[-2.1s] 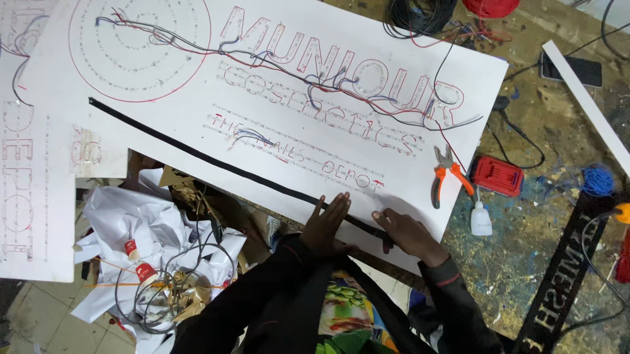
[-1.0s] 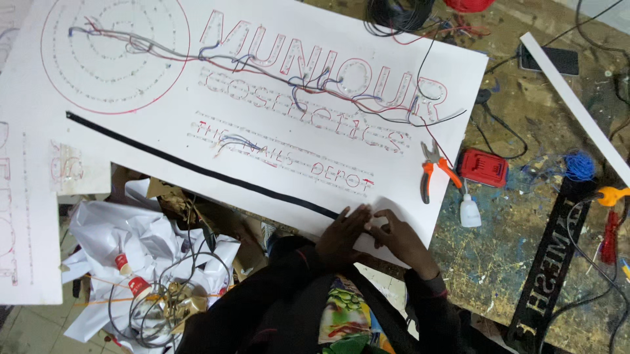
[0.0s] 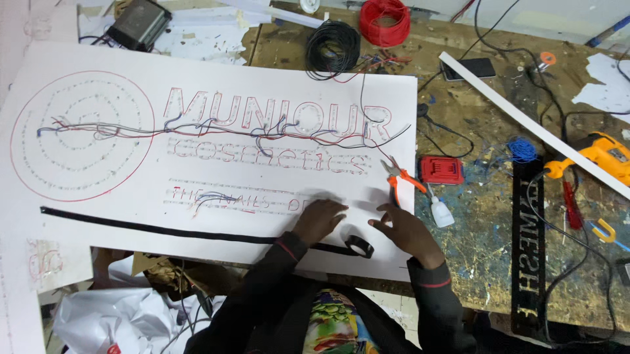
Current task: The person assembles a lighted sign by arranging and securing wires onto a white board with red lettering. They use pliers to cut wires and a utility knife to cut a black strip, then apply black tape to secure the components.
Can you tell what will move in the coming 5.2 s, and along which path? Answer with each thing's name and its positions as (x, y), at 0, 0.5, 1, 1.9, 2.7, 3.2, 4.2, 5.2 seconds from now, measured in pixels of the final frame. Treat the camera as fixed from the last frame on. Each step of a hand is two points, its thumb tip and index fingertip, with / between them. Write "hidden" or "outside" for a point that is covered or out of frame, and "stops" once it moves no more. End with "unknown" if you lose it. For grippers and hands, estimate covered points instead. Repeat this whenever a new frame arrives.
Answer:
orange-handled pliers: (400, 179) (400, 179) (400, 179) (399, 174) (396, 131) (398, 134) (395, 134) (392, 142)
bundle of red and black sign wires: (226, 129) (231, 120) (256, 98) (245, 112) (240, 110) (242, 109) stops
left hand: (346, 217)/(347, 209) (368, 143)/(370, 132) (371, 133)/(375, 130) (381, 129)/(390, 114) (379, 118)/(388, 114) (385, 122)/(390, 123) (378, 124)/(384, 125) (378, 121)/(384, 121)
right hand: (370, 220)/(377, 210) (375, 156)/(378, 144) (374, 129)/(373, 131) (395, 185)/(407, 188) (384, 143)/(397, 132) (391, 136)/(388, 152) (385, 142)/(383, 145) (379, 151)/(380, 152)

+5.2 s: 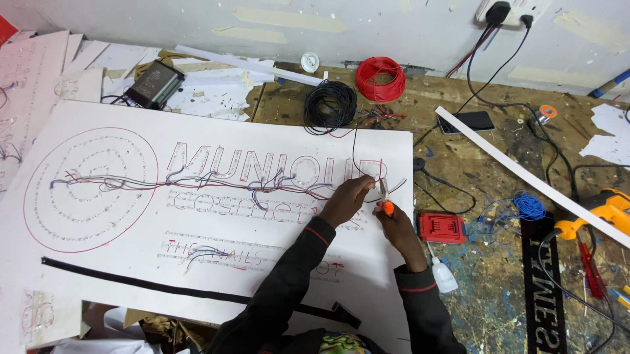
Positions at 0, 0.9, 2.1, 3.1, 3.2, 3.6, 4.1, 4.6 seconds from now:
orange-handled pliers: (386, 203) (387, 198) (401, 218) stops
bundle of red and black sign wires: (228, 185) (227, 182) (232, 184) (241, 183) (240, 184) (240, 182) (247, 184) (247, 183)
left hand: (370, 183)/(377, 183) (376, 188)/(380, 195) (371, 164)/(377, 161) (364, 176)/(373, 164) (364, 177)/(373, 165) (362, 180)/(367, 166) (360, 172)/(365, 168) (355, 173)/(363, 169)
right hand: (374, 210)/(376, 209) (377, 200)/(386, 206) (356, 183)/(358, 178) (358, 184)/(357, 184) (359, 184)/(357, 185) (359, 184)/(358, 187) (360, 182)/(358, 183) (365, 183)/(358, 183)

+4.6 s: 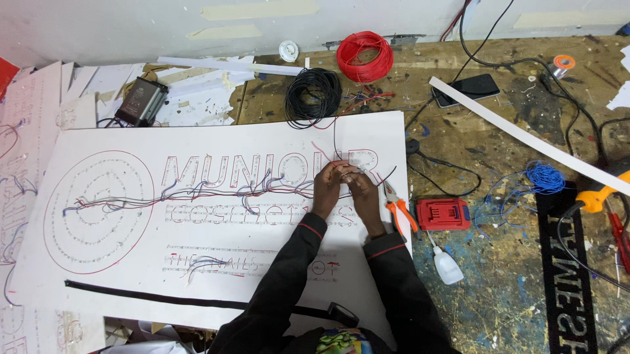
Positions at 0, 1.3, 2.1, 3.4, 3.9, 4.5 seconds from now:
orange-handled pliers: (397, 207) (397, 207) (393, 206) (364, 198) (367, 195) (373, 198)
left hand: (341, 166)/(349, 160) (347, 164)/(356, 162) (362, 189)/(360, 182) (358, 189)/(360, 197) stops
right hand: (349, 176)/(343, 178) (350, 176)/(347, 178) (382, 221)/(401, 214) (361, 207)/(371, 201) (362, 208)/(376, 202) (374, 206)/(383, 203)

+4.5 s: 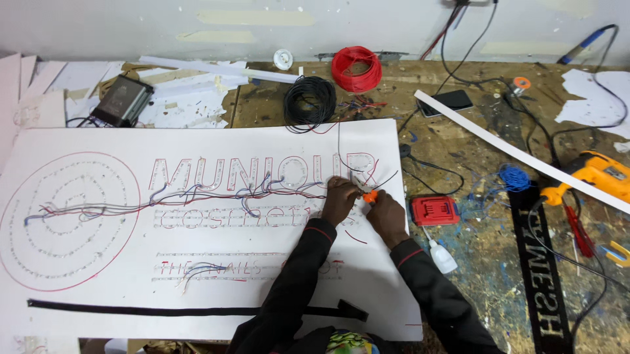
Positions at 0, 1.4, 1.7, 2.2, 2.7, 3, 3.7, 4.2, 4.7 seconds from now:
orange-handled pliers: (368, 196) (367, 192) (369, 187) (391, 211) (385, 208) (366, 196) (359, 192) (363, 194) (391, 221)
bundle of red and black sign wires: (215, 195) (222, 196) (213, 193) (215, 196) (212, 197) (210, 196) (205, 200) stops
left hand: (359, 187)/(360, 194) (359, 186)/(359, 189) (360, 186)/(366, 181) (339, 192)/(347, 175) (350, 183)/(354, 182) (350, 183)/(353, 182) (351, 185)/(352, 185) (352, 188)/(355, 186) (338, 186)/(346, 179)
right hand: (370, 203)/(378, 200) (366, 199)/(374, 198) (361, 194)/(362, 197) (387, 226)/(391, 220) (377, 220)/(385, 213) (369, 205)/(381, 188) (363, 200)/(373, 182) (364, 199)/(371, 199) (383, 214)/(378, 216)

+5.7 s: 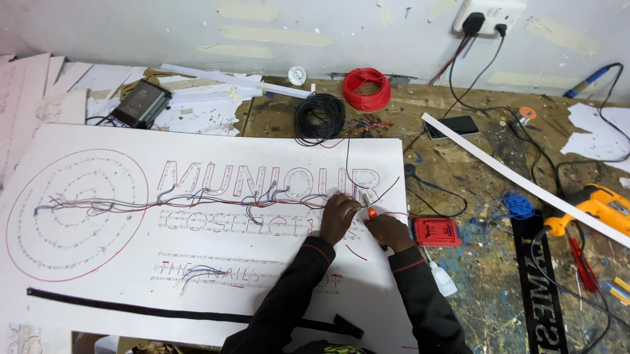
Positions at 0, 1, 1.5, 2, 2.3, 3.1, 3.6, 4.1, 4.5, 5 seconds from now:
orange-handled pliers: (370, 210) (390, 217) (395, 224) (400, 231) stops
roll of black tape: (348, 326) (348, 326) (348, 326) (348, 326) (337, 317) (350, 315) stops
left hand: (362, 205)/(360, 206) (361, 207)/(362, 206) (338, 202)/(342, 202) (330, 240)/(333, 233) (335, 327)/(338, 304) (272, 309)/(254, 286) (167, 309)/(133, 307) (70, 282)/(35, 283) (109, 286)/(74, 283) (110, 287)/(78, 284)
right hand: (366, 222)/(376, 225) (378, 212)/(377, 219) (386, 225)/(391, 218) (355, 240)/(361, 230) (335, 324)/(341, 313) (278, 333)/(273, 301) outside/(233, 313) (153, 350)/(152, 307) (135, 341)/(130, 306) (126, 333)/(115, 318)

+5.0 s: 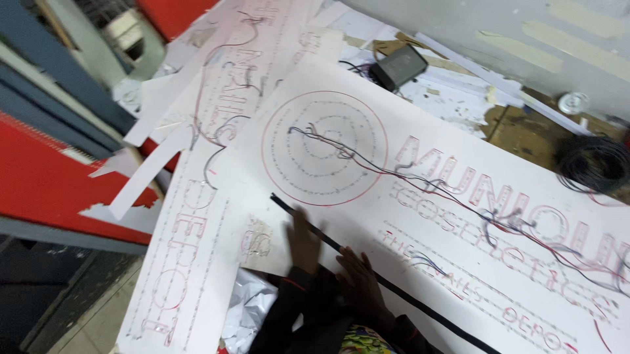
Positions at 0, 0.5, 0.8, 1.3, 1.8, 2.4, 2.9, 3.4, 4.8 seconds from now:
red utility knife: hidden hidden outside outside outside outside outside outside (461, 351)
left hand: (324, 224)/(302, 208) (310, 201)/(278, 191) (408, 296)/(394, 271) outside outside outside outside/(505, 345) outside/(493, 338) (411, 325)/(432, 294)
right hand: (338, 275)/(334, 258) (347, 285)/(346, 270) (413, 333)/(413, 333) outside outside outside outside outside outside/(433, 346)

